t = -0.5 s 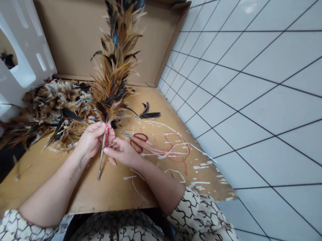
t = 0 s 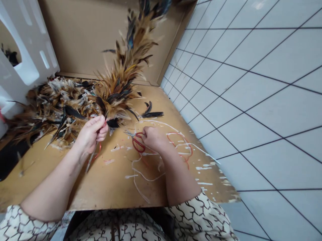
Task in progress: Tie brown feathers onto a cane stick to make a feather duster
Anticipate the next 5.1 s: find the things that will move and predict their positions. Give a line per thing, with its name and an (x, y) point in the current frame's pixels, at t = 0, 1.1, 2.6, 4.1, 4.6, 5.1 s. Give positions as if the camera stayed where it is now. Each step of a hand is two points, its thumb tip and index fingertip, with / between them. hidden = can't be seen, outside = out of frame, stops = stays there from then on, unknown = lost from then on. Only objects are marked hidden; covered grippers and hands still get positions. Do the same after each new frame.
brown and black feather duster: (124, 70) (125, 77) (141, 98) (138, 104) stops
red tying string: (99, 149) (98, 151) hidden (99, 128) (97, 126) (94, 125)
red-handled scissors: (137, 139) (149, 119) (138, 138) (151, 127) stops
left hand: (109, 116)/(102, 126) (112, 120)/(105, 127) (111, 130)/(107, 137) (105, 128)/(98, 136) unknown
right hand: (141, 136)/(142, 137) (143, 123)/(143, 121) (128, 139)/(138, 142) (143, 124)/(143, 136) stops

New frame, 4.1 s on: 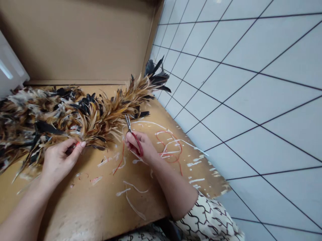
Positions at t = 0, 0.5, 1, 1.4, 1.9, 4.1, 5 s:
brown and black feather duster: (118, 109) (117, 109) (116, 109) (115, 112) (118, 120) hidden (117, 103)
red tying string: (76, 144) (72, 144) (68, 143) (64, 143) (62, 146) hidden (66, 141)
red-handled scissors: (133, 135) (134, 134) (135, 135) (135, 135) (143, 137) (152, 113) (121, 136)
right hand: (124, 132)/(127, 144) (124, 132)/(126, 143) (125, 131)/(127, 143) (126, 131)/(129, 146) (131, 127)/(134, 141) (142, 108)/(144, 119) (110, 139)/(117, 143)

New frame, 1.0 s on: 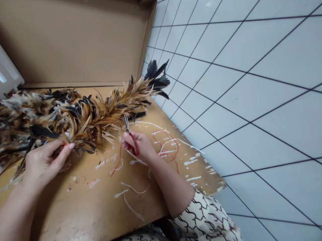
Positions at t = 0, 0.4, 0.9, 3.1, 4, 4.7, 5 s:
brown and black feather duster: (112, 110) (110, 114) (114, 121) hidden (112, 105) (108, 118) (106, 114)
red-handled scissors: (130, 136) (131, 135) (138, 137) (147, 113) (116, 138) (141, 118) (150, 112)
left hand: (71, 145)/(64, 150) (66, 144)/(60, 144) (65, 147)/(60, 146) unknown
right hand: (121, 132)/(123, 144) (121, 132)/(126, 146) (126, 128)/(130, 142) (137, 109)/(139, 120) (106, 140)/(113, 144) (140, 111)/(133, 123) (151, 103)/(142, 115)

